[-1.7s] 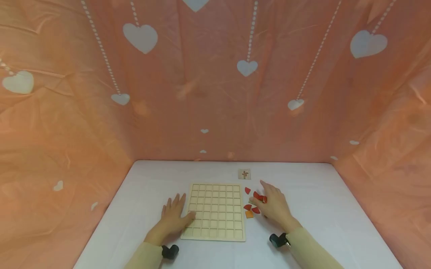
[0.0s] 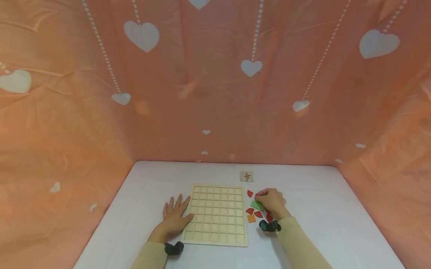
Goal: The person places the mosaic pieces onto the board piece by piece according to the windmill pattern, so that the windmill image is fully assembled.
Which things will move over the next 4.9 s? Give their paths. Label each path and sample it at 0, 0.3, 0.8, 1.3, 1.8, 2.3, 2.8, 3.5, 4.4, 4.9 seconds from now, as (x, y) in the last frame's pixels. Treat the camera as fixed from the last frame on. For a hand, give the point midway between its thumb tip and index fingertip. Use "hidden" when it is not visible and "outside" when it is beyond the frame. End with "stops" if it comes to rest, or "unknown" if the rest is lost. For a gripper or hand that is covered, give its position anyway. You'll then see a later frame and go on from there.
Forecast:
red quarter-circle mosaic piece: (259, 196) (259, 195) (258, 190) (250, 194) (223, 195) (218, 196) stops
right hand: (254, 198) (254, 197) (252, 190) (244, 194) (220, 193) (215, 194) (214, 196) stops

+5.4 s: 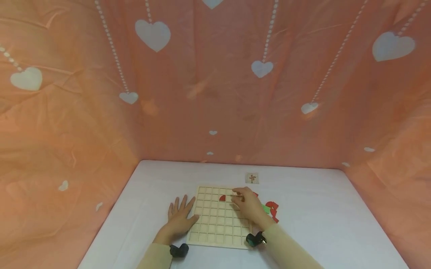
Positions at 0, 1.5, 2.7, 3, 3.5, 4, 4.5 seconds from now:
red quarter-circle mosaic piece: (275, 205) (275, 205) (277, 203) (277, 202) (239, 199) (223, 203) (222, 203)
right hand: (230, 195) (273, 206) (275, 204) (275, 204) (238, 198) (219, 203) (218, 203)

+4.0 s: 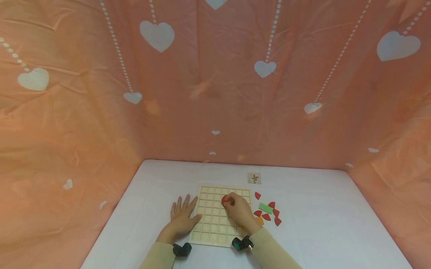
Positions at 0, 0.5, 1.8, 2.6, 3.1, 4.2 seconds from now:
right hand: (222, 202) (221, 203) (237, 199) (262, 207) (256, 213) (255, 214)

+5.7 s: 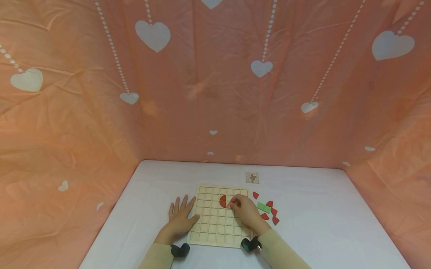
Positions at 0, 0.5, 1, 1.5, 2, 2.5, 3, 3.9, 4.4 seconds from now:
red quarter-circle mosaic piece: (270, 204) (270, 204) (270, 204) (270, 204) (270, 204) (270, 204) (270, 204) (270, 204) (261, 200)
right hand: (227, 204) (226, 204) (227, 205) (234, 202) (261, 201) (267, 203) (267, 204) (269, 204) (258, 199)

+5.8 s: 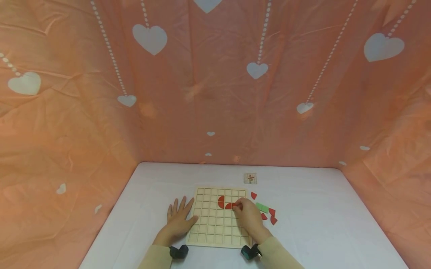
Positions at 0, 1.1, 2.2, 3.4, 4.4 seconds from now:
red quarter-circle mosaic piece: (272, 212) (272, 212) (272, 211) (272, 210) (256, 204)
right hand: (232, 207) (233, 208) (267, 207) (270, 212) (253, 204)

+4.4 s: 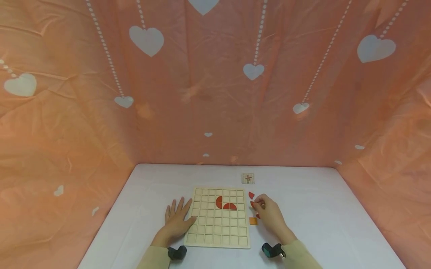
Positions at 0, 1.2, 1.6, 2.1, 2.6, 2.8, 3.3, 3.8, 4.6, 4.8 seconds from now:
red quarter-circle mosaic piece: (253, 204) (214, 213) stops
right hand: (251, 204) (212, 212) (209, 212) (207, 212) (207, 212) (208, 212) (237, 206) (267, 210) (268, 221) (267, 221)

